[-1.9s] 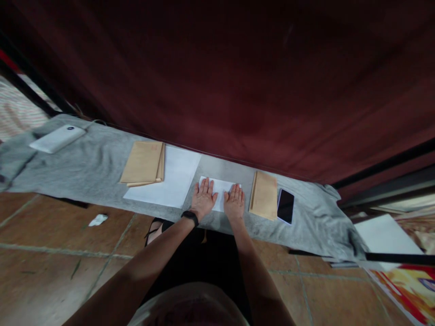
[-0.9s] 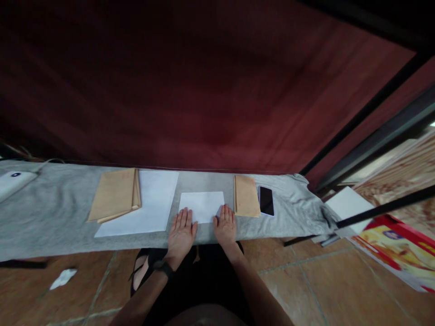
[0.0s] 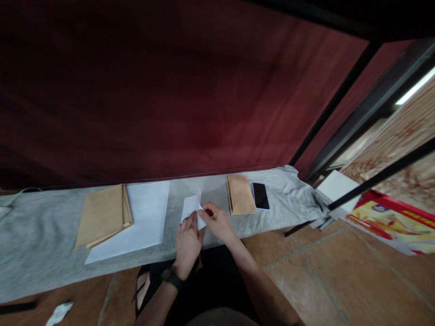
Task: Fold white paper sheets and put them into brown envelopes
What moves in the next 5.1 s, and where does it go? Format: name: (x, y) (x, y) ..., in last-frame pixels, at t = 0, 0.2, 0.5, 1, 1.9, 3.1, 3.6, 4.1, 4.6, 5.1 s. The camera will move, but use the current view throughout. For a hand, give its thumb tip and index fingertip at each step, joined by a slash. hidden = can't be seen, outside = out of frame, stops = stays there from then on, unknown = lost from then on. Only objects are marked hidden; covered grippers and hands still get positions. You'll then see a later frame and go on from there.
folded white paper sheet: (193, 211) (183, 199) (193, 212) (195, 214) stops
left hand: (202, 225)/(199, 213) (183, 210)/(188, 207) (192, 219)/(194, 218) (198, 227)/(202, 227) (195, 224)/(196, 216) (195, 215)/(187, 205) (193, 226)/(186, 214) (196, 236)/(197, 221) (193, 240)/(186, 224) (206, 220)/(202, 208)
right hand: (200, 212)/(200, 214) (214, 204)/(211, 201) (212, 214)/(211, 214) (212, 215)/(214, 215) (201, 216)/(199, 208) (205, 211)/(208, 201) (210, 213)/(214, 202) (196, 227)/(195, 215) (209, 229)/(211, 214) (211, 230)/(214, 215)

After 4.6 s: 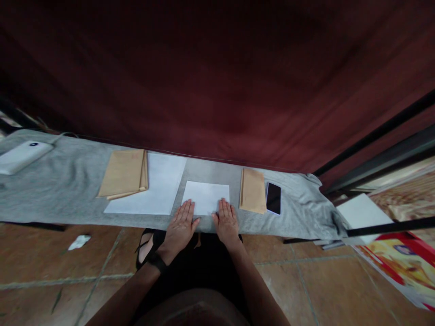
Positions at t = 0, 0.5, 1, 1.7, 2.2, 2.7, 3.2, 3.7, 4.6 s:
left hand: (198, 220)/(195, 204) (214, 205)/(212, 193) (205, 196)/(200, 185) (201, 213)/(205, 201) (203, 213)/(204, 200) (203, 213)/(204, 199) (203, 212)/(204, 199) (203, 212)/(204, 199) (205, 195)/(203, 184)
right hand: (215, 215)/(220, 202) (217, 216)/(222, 203) (216, 216)/(222, 203) (206, 213)/(206, 202) (206, 197)/(208, 187) (213, 195)/(221, 186) (211, 202)/(215, 192) (215, 202)/(221, 192) (215, 203)/(222, 192)

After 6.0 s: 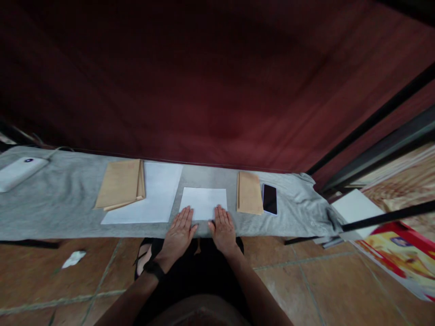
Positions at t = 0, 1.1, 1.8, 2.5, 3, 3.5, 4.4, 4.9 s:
left hand: (196, 227)/(194, 211) (195, 224)/(197, 213) (204, 208)/(207, 198) (198, 204)/(198, 191) (198, 204)/(197, 194) stops
right hand: (210, 223)/(216, 209) (199, 212)/(202, 201) (208, 203)/(209, 193) (208, 202)/(214, 192) stops

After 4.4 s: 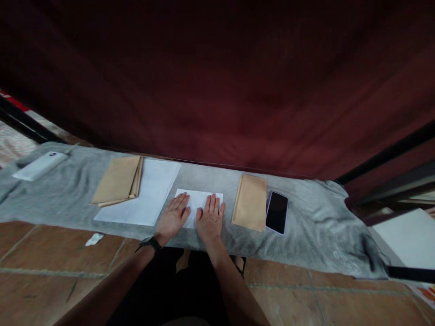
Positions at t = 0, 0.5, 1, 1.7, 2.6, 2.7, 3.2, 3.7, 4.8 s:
left hand: (188, 211)/(189, 199) (187, 211)/(189, 199) (186, 211)/(189, 199) (187, 214)/(185, 199) (192, 211)/(198, 198) (191, 209)/(196, 196) (188, 206)/(185, 192) (194, 232)/(194, 214) (188, 241)/(192, 223)
right hand: (200, 211)/(210, 198) (201, 211)/(209, 198) (201, 211)/(209, 199) (204, 211)/(211, 199) (194, 208)/(198, 197) (196, 208)/(201, 197) (205, 211)/(215, 199) (207, 211)/(216, 199) (197, 237)/(207, 219)

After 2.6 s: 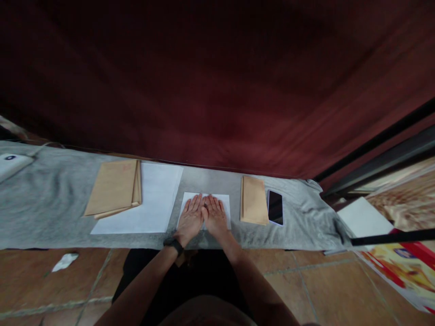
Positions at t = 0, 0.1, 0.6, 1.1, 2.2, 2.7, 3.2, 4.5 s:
left hand: (202, 212)/(205, 199) (201, 210)/(204, 197) (198, 207)/(193, 194) (208, 231)/(205, 214) (203, 240)/(205, 222) (203, 239)/(206, 223) (203, 238)/(205, 221) (214, 214)/(217, 203)
right hand: (204, 209)/(206, 198) (205, 208)/(208, 198) (214, 210)/(222, 198) (216, 211)/(224, 199) (212, 235)/(219, 217) (225, 239)/(223, 223) (225, 216)/(233, 207) (216, 237)/(208, 229)

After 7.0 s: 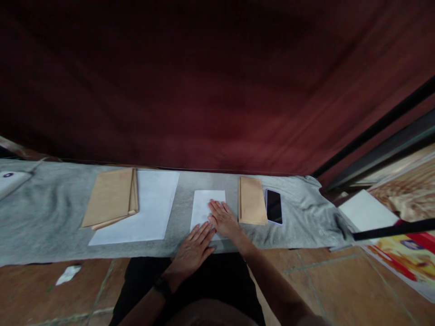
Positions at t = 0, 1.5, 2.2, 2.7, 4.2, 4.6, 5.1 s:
left hand: (213, 249)/(217, 231) (199, 242)/(204, 229) (192, 240)/(199, 235) (190, 226)/(190, 230) (194, 209)/(191, 210) (193, 209)/(190, 209) (198, 214)/(200, 210)
right hand: (210, 218)/(208, 205) (214, 244)/(212, 225) (223, 237)/(215, 232) (223, 226)/(223, 228) (220, 211)/(222, 204) (211, 220)/(214, 207) (211, 221)/(214, 207)

